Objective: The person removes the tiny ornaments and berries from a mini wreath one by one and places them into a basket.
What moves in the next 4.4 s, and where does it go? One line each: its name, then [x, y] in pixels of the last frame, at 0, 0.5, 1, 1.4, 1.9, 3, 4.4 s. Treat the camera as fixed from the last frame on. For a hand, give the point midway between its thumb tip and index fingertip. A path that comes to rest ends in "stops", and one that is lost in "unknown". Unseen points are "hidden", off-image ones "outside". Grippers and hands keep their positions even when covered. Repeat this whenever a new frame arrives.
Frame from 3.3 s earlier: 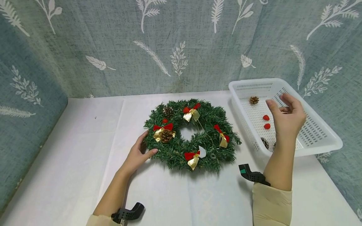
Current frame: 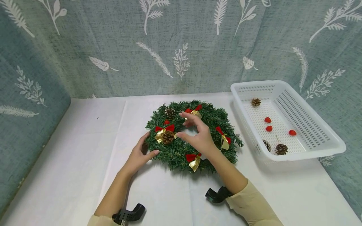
golden-brown pine cone: [168, 137] [168, 137] [169, 136] [170, 134] [172, 133] [203, 110] [258, 97]
right hand: [174, 124] [165, 131] [162, 134] [161, 135] [164, 133] [197, 111] [251, 95]

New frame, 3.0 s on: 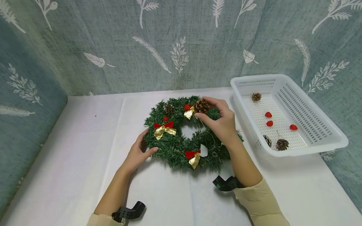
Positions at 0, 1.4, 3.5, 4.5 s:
golden-brown pine cone: [202, 107] [259, 93] hidden hidden
right hand: [195, 108] [251, 91] [265, 94] [235, 93]

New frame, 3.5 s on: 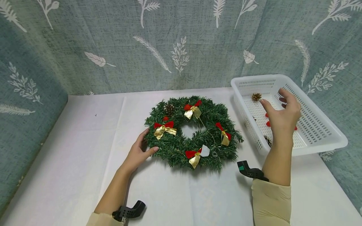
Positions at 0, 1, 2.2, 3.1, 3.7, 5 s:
right hand: [265, 94] [236, 93] [188, 108] [178, 101] [178, 101] [181, 109]

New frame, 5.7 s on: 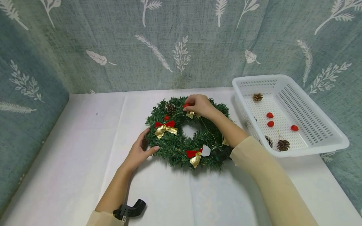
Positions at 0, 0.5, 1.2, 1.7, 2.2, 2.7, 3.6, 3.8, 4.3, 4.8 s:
red berry ornament: [187, 105] [188, 103] [200, 99] [217, 100] [239, 99] [267, 98] [304, 104] [306, 105] [310, 108] [267, 135]
right hand: [179, 107] [180, 104] [192, 100] [209, 100] [231, 99] [259, 96] [295, 100] [298, 102] [302, 102] [297, 100]

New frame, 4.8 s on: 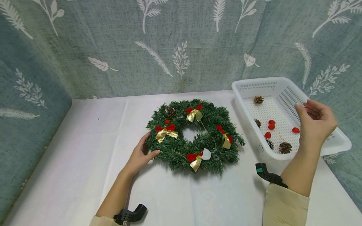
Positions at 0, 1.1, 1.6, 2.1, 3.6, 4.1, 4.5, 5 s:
right hand: [296, 102] [269, 99] [242, 101] [226, 97] [180, 95] [170, 97] [167, 102] [164, 110]

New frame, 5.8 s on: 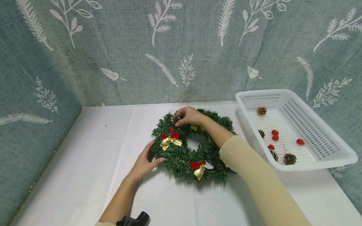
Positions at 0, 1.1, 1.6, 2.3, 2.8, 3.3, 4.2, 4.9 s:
dark white-tipped pine cone: [176, 119] [179, 112] [183, 111] [189, 110] [207, 115] [286, 114] [321, 119] [285, 145]
right hand: [171, 120] [173, 112] [177, 111] [182, 111] [202, 116] [277, 114] [313, 115] [315, 118]

